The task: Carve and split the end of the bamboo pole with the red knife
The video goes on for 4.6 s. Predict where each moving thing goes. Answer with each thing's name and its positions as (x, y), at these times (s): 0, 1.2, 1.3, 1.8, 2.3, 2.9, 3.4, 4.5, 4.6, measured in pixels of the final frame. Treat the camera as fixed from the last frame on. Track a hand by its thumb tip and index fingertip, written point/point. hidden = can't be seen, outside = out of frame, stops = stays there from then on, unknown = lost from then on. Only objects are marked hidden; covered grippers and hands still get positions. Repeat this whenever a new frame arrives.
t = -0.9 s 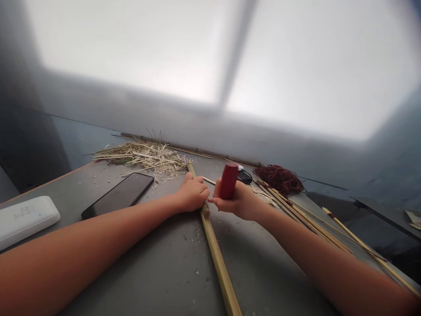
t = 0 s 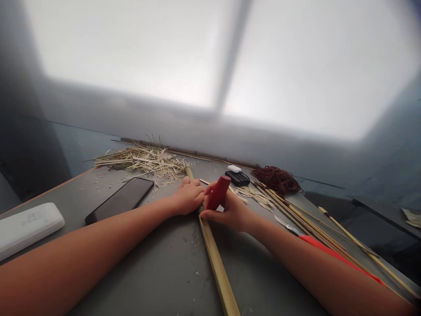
thick bamboo pole: (208, 235) (208, 235) (208, 236) (208, 237) (209, 234) (208, 235) (202, 232) (199, 235) (199, 234)
dark red-handled carving knife: (217, 195) (214, 194) (214, 194) (213, 198) (218, 192) (222, 199) (232, 211) (218, 220) (215, 220)
right hand: (201, 216)/(206, 201) (200, 216)/(202, 203) (199, 217)/(202, 205) (202, 215)/(202, 210) (205, 212)/(214, 206) (212, 200)/(215, 196) (223, 215)/(233, 207) (213, 221)/(216, 215) (210, 221)/(216, 217)

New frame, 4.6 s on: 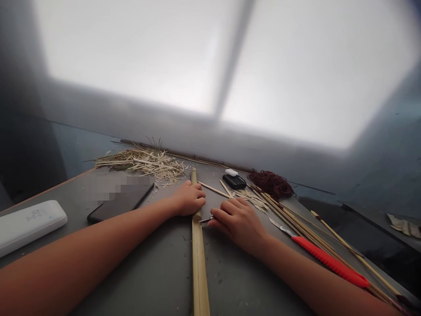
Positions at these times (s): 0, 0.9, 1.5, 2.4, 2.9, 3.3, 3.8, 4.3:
left hand: (204, 199)/(199, 207) (201, 196)/(205, 198) (214, 200)/(202, 207) (203, 202)/(200, 209) (205, 202)/(205, 208) (209, 202)/(202, 207) (208, 199)/(199, 204) (207, 204)/(200, 210)
right hand: (209, 220)/(214, 217) (215, 217)/(213, 220) (217, 213)/(214, 222) (212, 216)/(214, 222) (213, 214)/(213, 221) (210, 216)/(214, 221) (208, 213)/(213, 219) (209, 212)/(212, 217)

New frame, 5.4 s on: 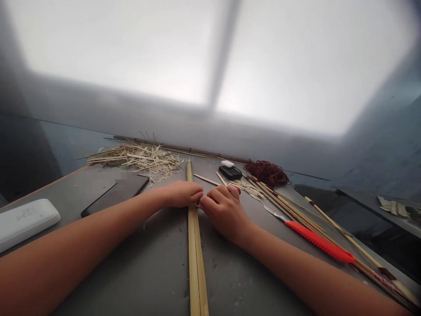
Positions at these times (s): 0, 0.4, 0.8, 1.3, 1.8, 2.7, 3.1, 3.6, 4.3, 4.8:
dark red-handled carving knife: (201, 206) (199, 206) (199, 206) (204, 207) (203, 208) (208, 208) (208, 208) (203, 210) (206, 210) (211, 210)
left hand: (201, 196)/(194, 203) (200, 195)/(194, 203) (200, 196)/(195, 203) (199, 196)/(195, 203) (199, 196)/(196, 203) (203, 191)/(199, 194) (198, 192)/(191, 178) (199, 176)/(200, 179) (202, 181)/(198, 183) (202, 184)/(200, 185)
right hand: (200, 203)/(204, 206) (201, 201)/(204, 206) (202, 201)/(203, 207) (202, 203)/(206, 208) (203, 203)/(208, 208) (203, 203)/(206, 207) (203, 204)/(205, 208) (203, 205)/(202, 211) (195, 215)/(198, 211) (194, 215)/(203, 217)

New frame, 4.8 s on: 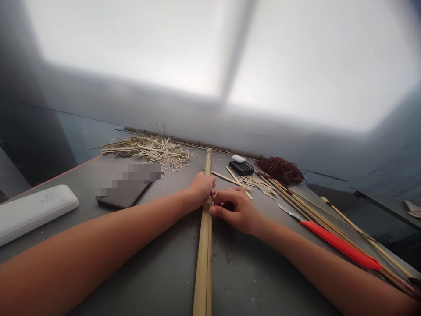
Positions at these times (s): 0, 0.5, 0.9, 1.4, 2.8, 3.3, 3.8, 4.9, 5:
thick bamboo pole: (206, 222) (201, 221) (202, 220) (202, 222) (205, 217) (204, 212) (207, 207) (211, 201) (211, 202)
dark red-handled carving knife: (225, 205) (237, 200) (225, 202) (221, 206) (196, 133) (188, 138) (224, 182) (226, 174) (225, 176)
right hand: (207, 209)/(216, 212) (218, 203)/(226, 206) (214, 200)/(213, 204) (208, 208)/(216, 210) (180, 134)/(194, 141) (181, 142)/(184, 138) (208, 154)/(211, 169) (210, 147)/(217, 161) (209, 148)/(218, 162)

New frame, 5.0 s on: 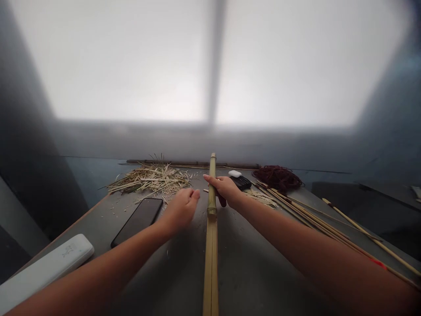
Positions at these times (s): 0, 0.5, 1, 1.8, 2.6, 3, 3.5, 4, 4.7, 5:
thick bamboo pole: (212, 226) (215, 222) (204, 217) hidden (205, 222) (204, 223) stops
dark red-handled carving knife: (221, 198) (221, 200) (216, 187) (217, 205) (218, 212) (217, 213) (218, 218) (217, 216) stops
left hand: (198, 190)/(198, 200) (221, 184)/(218, 197) (205, 186)/(210, 191) unknown
right hand: (202, 175)/(213, 186) (209, 172)/(217, 185) (217, 184)/(213, 188) (212, 201)/(207, 205) (214, 210)/(213, 215) (211, 212)/(213, 218) (210, 215)/(212, 221) (209, 214)/(211, 222) stops

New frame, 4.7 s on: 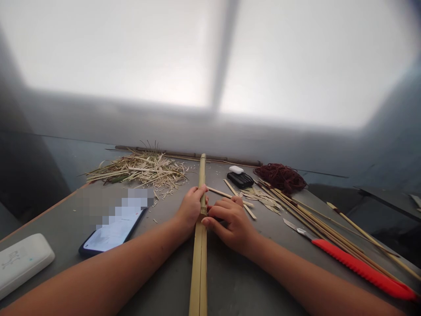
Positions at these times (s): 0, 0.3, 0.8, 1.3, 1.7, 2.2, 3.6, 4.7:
dark red-handled carving knife: (220, 220) (220, 218) (221, 217) (219, 218) (220, 220) (220, 220) (225, 217) (215, 230)
left hand: (205, 184)/(207, 190) (203, 184)/(207, 189) (203, 185)/(206, 190) (202, 184)/(206, 189) (204, 184)/(206, 189) (203, 184)/(206, 189) (202, 185)/(206, 189) (144, 199)/(126, 211)
right hand: (202, 218)/(210, 225) (205, 216)/(211, 222) (208, 210)/(210, 219) (208, 212)/(210, 223) (204, 217)/(209, 225) (205, 217)/(210, 223) (211, 206)/(210, 207) (207, 226)/(213, 236)

